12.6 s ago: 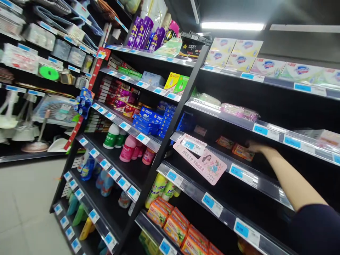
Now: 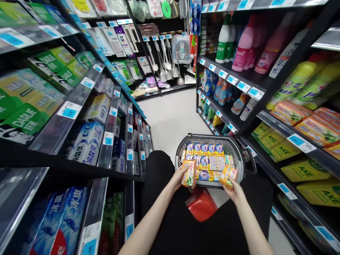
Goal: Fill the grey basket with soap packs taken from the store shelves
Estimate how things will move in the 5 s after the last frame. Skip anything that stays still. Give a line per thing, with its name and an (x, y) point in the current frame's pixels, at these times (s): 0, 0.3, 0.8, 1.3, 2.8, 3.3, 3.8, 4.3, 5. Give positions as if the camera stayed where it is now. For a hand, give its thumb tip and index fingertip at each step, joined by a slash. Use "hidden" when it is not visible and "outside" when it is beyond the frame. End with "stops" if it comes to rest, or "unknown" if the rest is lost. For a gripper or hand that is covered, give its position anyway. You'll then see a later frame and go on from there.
orange soap pack: (189, 173) (191, 175) (192, 178) (192, 178) (193, 178) (192, 179) (194, 178) (193, 174) (198, 175)
orange soap pack: (228, 176) (224, 176) (225, 176) (226, 175) (227, 175) (227, 175) (214, 173) (200, 174) (207, 181)
left hand: (191, 166)/(190, 167) (194, 171)/(192, 171) (196, 174)/(191, 173) (196, 174)/(191, 174) (197, 175)/(192, 174) (196, 175)/(191, 174) (198, 174)/(195, 173) (192, 166)/(201, 169) (203, 182)/(204, 170)
right hand: (226, 175)/(227, 176) (222, 175)/(224, 176) (223, 175)/(227, 177) (222, 176)/(225, 176) (224, 176)/(226, 176) (224, 176)/(227, 176) (212, 177)/(218, 177) (198, 186)/(199, 176) (202, 187)/(211, 171)

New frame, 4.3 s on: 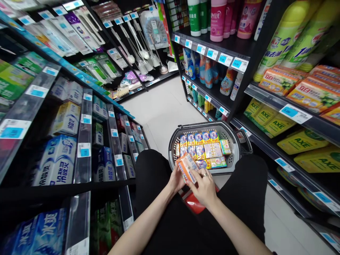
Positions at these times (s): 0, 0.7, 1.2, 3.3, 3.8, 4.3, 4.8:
orange soap pack: (182, 170) (188, 170) (185, 170) (178, 161) (182, 143) (183, 139) (177, 136)
orange soap pack: (190, 169) (198, 174) (197, 174) hidden (212, 168) (208, 167) (210, 160)
left hand: (179, 162)/(191, 162) (192, 176)/(195, 163) (191, 181)/(193, 162) (180, 157)/(177, 157) (181, 137)/(176, 138) (182, 136)/(176, 137) (216, 172)/(210, 158)
right hand: (189, 181)/(189, 170) (193, 181)/(201, 162) (193, 181)/(198, 163) unknown

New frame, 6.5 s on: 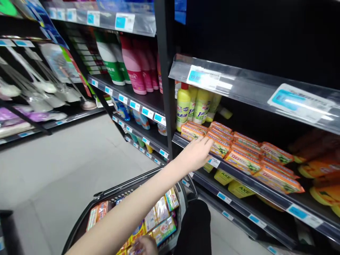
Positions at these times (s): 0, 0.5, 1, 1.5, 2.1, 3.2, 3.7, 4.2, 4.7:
orange soap pack: (218, 145) (218, 150) (168, 218) outside (118, 224) (106, 218) stops
orange soap pack: (191, 132) (191, 132) (191, 132) (191, 132) hidden (190, 138) (188, 140) outside outside
grey shopping basket: (133, 220) (133, 220) (133, 220) (133, 220) (150, 230) (144, 230) (140, 229) stops
left hand: (210, 157)/(213, 147) (216, 150)/(217, 147) (162, 195)/(182, 177) outside outside outside outside/(109, 248) outside/(122, 248) outside/(121, 242)

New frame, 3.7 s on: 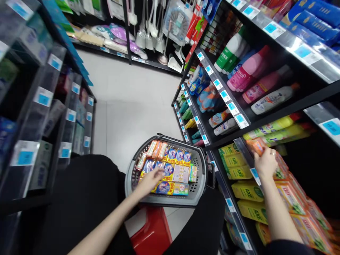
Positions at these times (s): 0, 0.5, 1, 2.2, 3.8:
orange soap pack: (257, 147) (213, 206) (186, 186) (168, 151) (170, 152)
left hand: (164, 171)/(165, 169) (180, 180)/(186, 176) (179, 183)/(187, 173) (173, 152)/(167, 149) (144, 199)/(147, 196)
right hand: (252, 150)/(260, 149) (207, 194)/(201, 189) (191, 183)/(195, 182) (184, 189)/(181, 191) (263, 152)/(263, 147)

